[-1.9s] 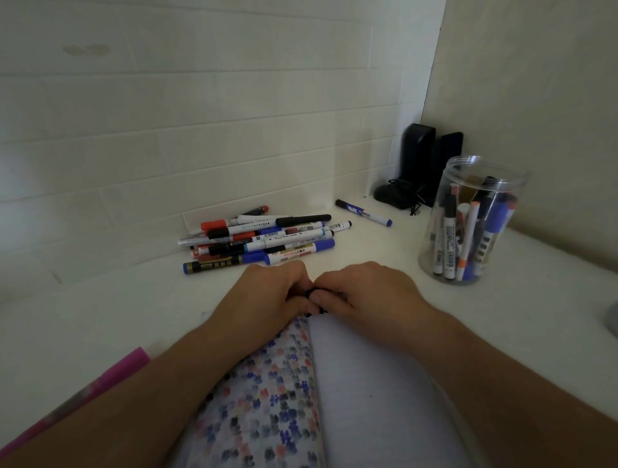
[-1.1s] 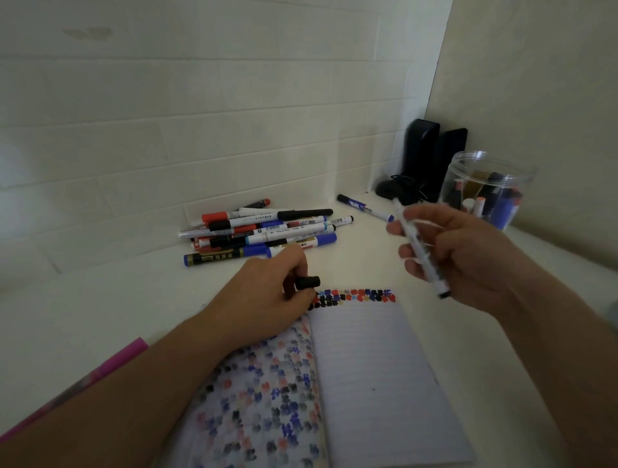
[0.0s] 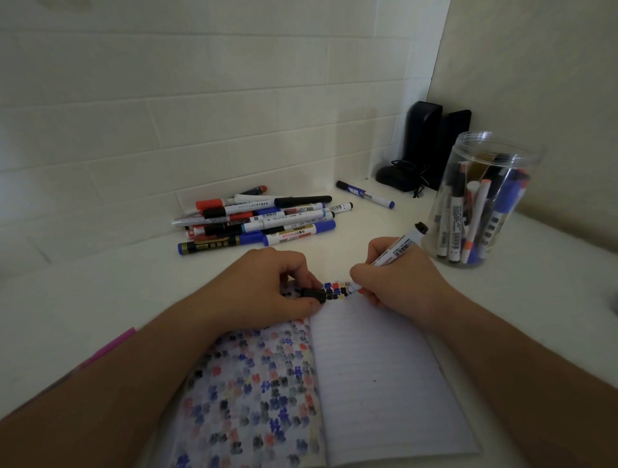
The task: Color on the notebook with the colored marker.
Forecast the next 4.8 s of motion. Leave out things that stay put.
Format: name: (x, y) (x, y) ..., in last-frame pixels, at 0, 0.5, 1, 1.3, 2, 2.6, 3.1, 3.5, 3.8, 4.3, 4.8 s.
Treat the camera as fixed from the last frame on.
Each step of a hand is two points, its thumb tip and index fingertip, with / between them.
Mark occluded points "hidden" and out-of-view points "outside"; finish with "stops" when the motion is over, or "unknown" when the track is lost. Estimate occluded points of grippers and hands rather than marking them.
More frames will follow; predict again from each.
white marker with black ends: (390, 255) (391, 254) (394, 253) (390, 254) (403, 246) (384, 246) (362, 248) (359, 247) (353, 246) (385, 232) (522, 105)
black marker cap: (313, 294) (313, 295) (314, 294) (313, 295) (318, 288) (314, 260) (315, 255) (310, 251) (304, 248) (358, 267) hidden
left hand: (320, 303)/(311, 293) (320, 304)/(311, 293) (320, 303)/(310, 293) (320, 304)/(310, 294) (323, 295)/(318, 284) (319, 266)/(316, 256) (317, 262)/(317, 248) (311, 256)/(308, 242) (307, 252)/(306, 240) (336, 292)/(349, 266) (333, 296)/(346, 275)
right hand: (357, 274)/(372, 277) (356, 275)/(374, 277) (358, 271)/(374, 273) (356, 276)/(375, 276) (359, 256)/(381, 259) (367, 234)/(363, 249) (376, 234)/(343, 245) (370, 233)/(337, 243) (361, 232)/(329, 241) (392, 196)/(399, 176) (526, 83)/(571, 58)

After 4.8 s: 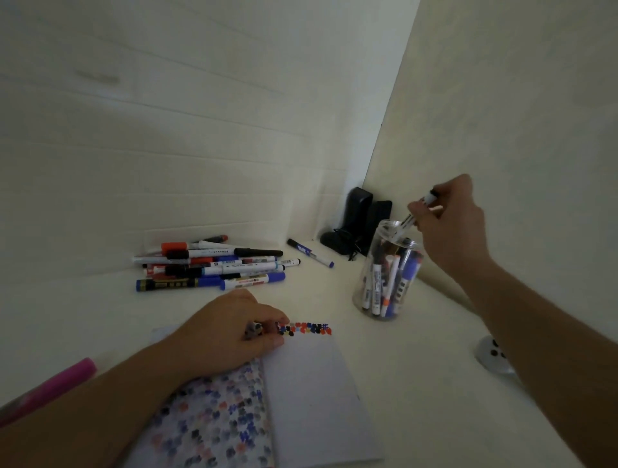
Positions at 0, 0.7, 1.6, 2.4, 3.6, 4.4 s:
white marker with blue ends and gold label: (253, 281) (253, 281) (263, 297) (288, 312) (329, 305) (340, 304)
blue marker cap with clip: (276, 277) (276, 277) (286, 292) (277, 310) (268, 315) (272, 344)
left hand: (283, 335)/(294, 318) (280, 332)/(289, 320) (254, 302)/(240, 285) (275, 286)/(278, 291) (275, 315)/(272, 308) (280, 349)/(283, 336)
right hand: (417, 200)/(438, 192) (383, 236)/(400, 253) (296, 294)/(292, 300) (277, 315)/(277, 319) (314, 319)/(326, 306) (307, 315)/(316, 313)

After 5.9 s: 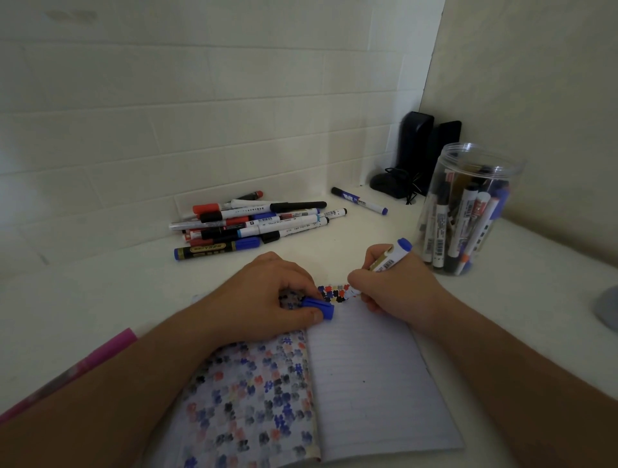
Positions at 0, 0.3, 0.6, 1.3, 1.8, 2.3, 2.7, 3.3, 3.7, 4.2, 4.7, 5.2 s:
white marker with blue ends and gold label: (384, 262) (390, 259) (385, 262) (399, 251) (389, 249) (343, 259) (338, 265) (334, 269) (334, 273) (511, 115) (454, 216) (453, 222)
blue marker cap with clip: (319, 308) (318, 307) (318, 308) (315, 290) (313, 269) (299, 256) (303, 262) (301, 265) (313, 267) (554, 70) (498, 144) (459, 198)
left hand: (323, 314)/(324, 298) (324, 314)/(324, 297) (324, 314)/(324, 298) (322, 294)/(323, 278) (316, 273)/(319, 255) (300, 257)/(310, 246) (304, 261)/(310, 263) (305, 261)/(307, 268) (318, 271)/(307, 247) (316, 276)/(311, 239) (315, 272)/(313, 240) (251, 253)/(251, 231)
right hand: (354, 279)/(368, 282) (358, 275)/(372, 278) (355, 279)/(369, 281) (359, 260)/(376, 261) (360, 249)/(365, 252) (359, 252)/(348, 255) (336, 276)/(331, 262) (324, 273)/(326, 273) (321, 276)/(303, 247) (520, 94)/(561, 42) (441, 165)/(472, 194) (379, 216)/(369, 191)

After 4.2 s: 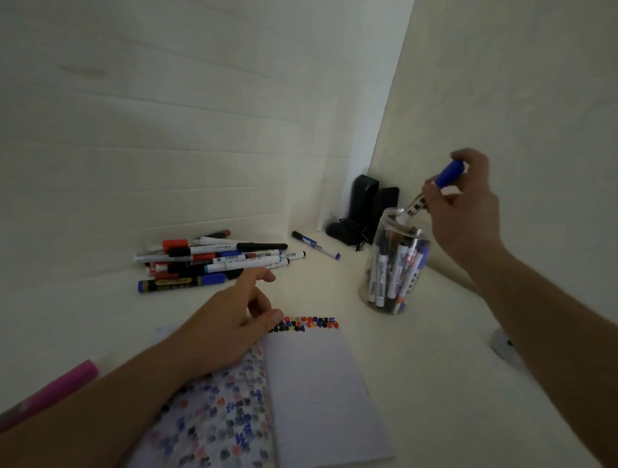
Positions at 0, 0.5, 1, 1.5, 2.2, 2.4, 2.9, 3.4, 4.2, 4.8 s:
white marker with blue ends and gold label: (428, 196) (392, 265) (390, 270) stops
black and gold marker with blue ends: (182, 283) (182, 283) (183, 282) (218, 273) (289, 308) (290, 316) (337, 287) (353, 292) (342, 301) (341, 302)
blue marker cap with clip: (449, 174) (419, 216) (394, 252) stops
blue marker cap: (212, 280) (212, 280) (217, 278) (229, 273) (275, 305) (275, 315) (272, 320) (276, 333) stops
left hand: (281, 311)/(278, 277) (279, 307)/(280, 278) (218, 288)/(219, 267) (223, 274)/(222, 267) (277, 309)/(279, 301) (274, 321)/(273, 314) (274, 319)/(278, 308) (281, 338)/(285, 322) stops
right hand: (432, 183)/(454, 155) (382, 224)/(404, 248) (335, 261)/(327, 241) (301, 302)/(287, 289) (277, 308)/(280, 308) (276, 315)/(278, 313) (322, 295)/(333, 292) (320, 295)/(321, 300) (311, 308)/(329, 314) (311, 310)/(331, 315)

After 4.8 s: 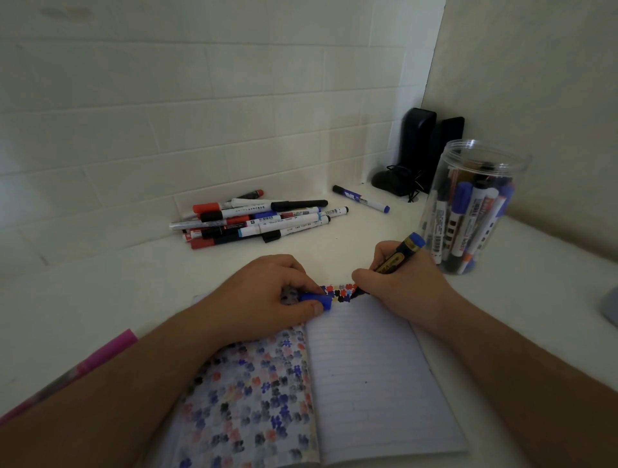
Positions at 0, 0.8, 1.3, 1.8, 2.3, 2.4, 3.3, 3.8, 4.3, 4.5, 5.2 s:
black and gold marker with blue ends: (391, 263) (391, 263) (391, 261) (372, 254) (343, 258) (341, 268) (348, 279) (361, 239) (480, 129) (470, 139) hidden
blue marker cap: (316, 301) (315, 301) (315, 300) (309, 267) (304, 263) (306, 263) (332, 284) (359, 237) (499, 92) (473, 126) hidden
left hand: (323, 304)/(326, 288) (323, 303)/(326, 289) (322, 303)/(326, 288) (312, 277)/(315, 258) (308, 273)/(312, 254) (308, 271)/(311, 254) (310, 279)/(327, 279) (303, 278)/(329, 280) (313, 288)/(331, 286) stops
right hand: (356, 273)/(379, 278) (358, 275)/(384, 277) (357, 275)/(382, 276) (386, 240)/(359, 250) (361, 250)/(355, 254) (357, 269)/(349, 263) (310, 300)/(363, 288) (350, 234)/(353, 260) (489, 83)/(474, 108) (463, 130)/(465, 129) (414, 166)/(423, 171)

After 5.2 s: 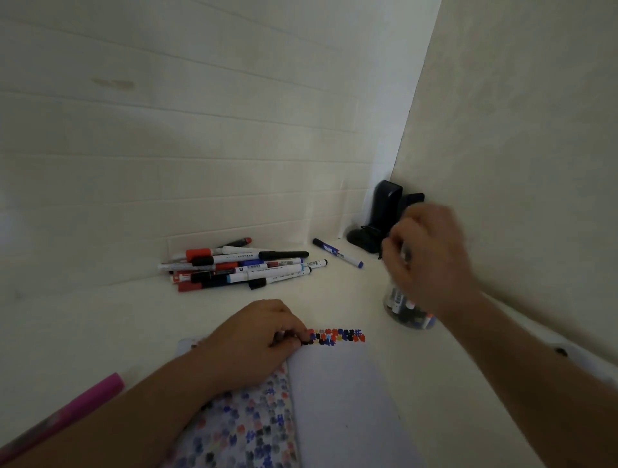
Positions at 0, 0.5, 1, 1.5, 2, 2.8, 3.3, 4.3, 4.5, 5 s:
slim blue and white marker: (338, 253) (336, 253) (336, 282) (318, 326) (329, 343) (418, 292) (383, 309) (381, 310) stops
slim black marker cap: (318, 242) (319, 242) (296, 280) (297, 323) (295, 342) (305, 350) (307, 355) stops
left hand: (300, 337)/(313, 335) (295, 330)/(302, 322) (296, 310)/(288, 271) (309, 332)/(296, 314) (303, 347)/(295, 341) (313, 356)/(309, 342) (316, 360)/(312, 349) stops
right hand: (390, 237)/(397, 241) (345, 267)/(348, 258) (370, 273)/(357, 268) (310, 330)/(305, 323) (303, 340)/(302, 339) (400, 303)/(388, 277) (346, 320)/(362, 327) stops

